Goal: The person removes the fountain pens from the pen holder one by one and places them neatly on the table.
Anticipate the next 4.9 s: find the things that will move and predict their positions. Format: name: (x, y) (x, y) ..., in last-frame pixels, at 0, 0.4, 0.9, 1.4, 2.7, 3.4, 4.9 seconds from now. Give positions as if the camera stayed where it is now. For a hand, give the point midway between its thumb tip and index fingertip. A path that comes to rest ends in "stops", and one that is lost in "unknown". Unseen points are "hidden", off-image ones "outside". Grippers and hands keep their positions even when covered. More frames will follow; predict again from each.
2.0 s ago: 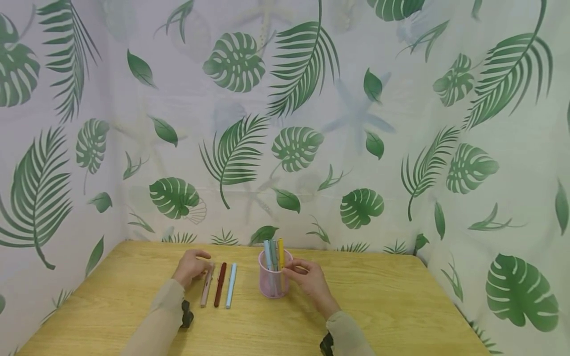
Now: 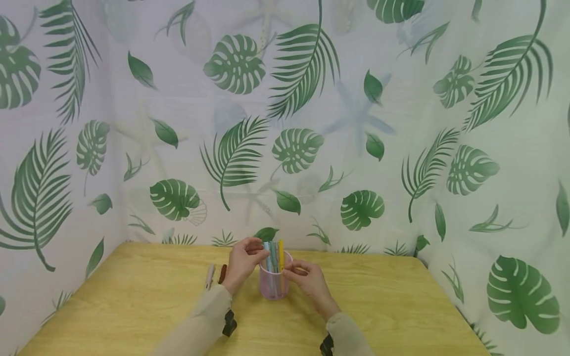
light blue fountain pen: (270, 266) (271, 266) (269, 264) (268, 261) (259, 249) (256, 244) (234, 255)
left hand: (276, 240) (279, 239) (276, 236) (274, 234) (264, 220) (260, 217) (246, 225)

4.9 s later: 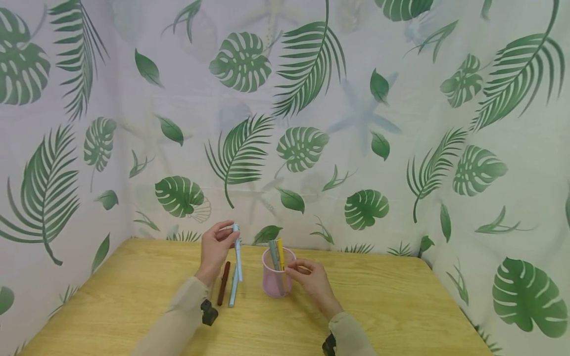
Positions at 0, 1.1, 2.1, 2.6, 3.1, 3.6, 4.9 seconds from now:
light blue fountain pen: (238, 253) (222, 263) (210, 270) (202, 276) (199, 282) stops
left hand: (250, 223) (238, 232) (229, 240) (224, 248) (221, 253) (221, 256) (218, 252)

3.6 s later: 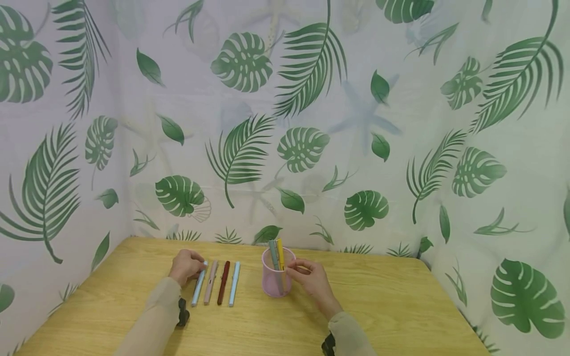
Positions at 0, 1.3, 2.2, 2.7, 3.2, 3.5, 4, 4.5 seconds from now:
left hand: (221, 256) (218, 252) (243, 240) (256, 237) (269, 236) (276, 237) (283, 237) (283, 237)

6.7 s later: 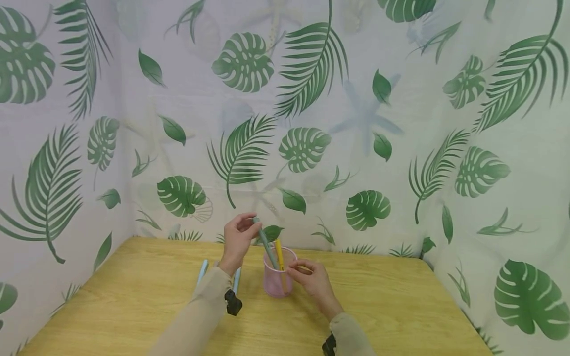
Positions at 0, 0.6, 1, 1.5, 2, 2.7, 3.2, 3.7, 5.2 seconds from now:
gray-green fountain pen: (266, 245) (259, 244) (253, 247) (238, 255) (224, 259) (218, 262) (214, 263) (209, 270) (187, 281)
left hand: (271, 215) (261, 215) (256, 218) (245, 223) (235, 228) (234, 234) (230, 236) (227, 240) (210, 257)

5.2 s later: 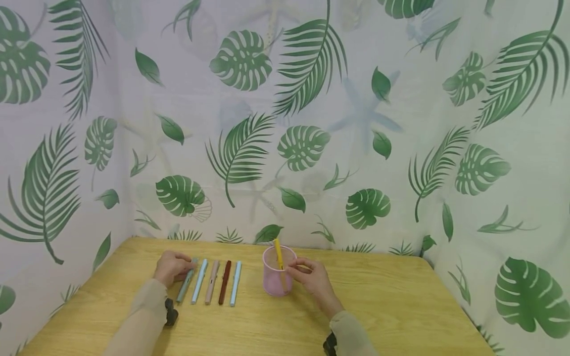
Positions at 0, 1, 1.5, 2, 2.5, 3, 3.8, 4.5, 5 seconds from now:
left hand: (210, 257) (209, 258) (211, 252) (230, 241) (245, 241) (262, 242) (276, 236) (285, 233) (288, 234)

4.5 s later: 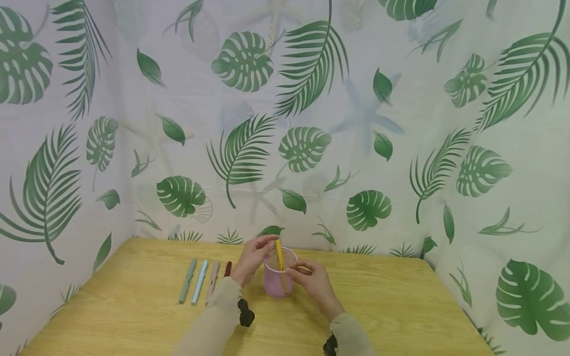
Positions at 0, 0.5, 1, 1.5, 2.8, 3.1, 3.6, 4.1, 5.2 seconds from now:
yellow fountain pen: (281, 265) (281, 265) (281, 265) (279, 264) (276, 266) (273, 263) (267, 255) (263, 249) (240, 247)
left hand: (286, 234) (289, 235) (287, 235) (284, 236) (282, 239) (278, 234) (270, 227) (265, 222) (250, 219)

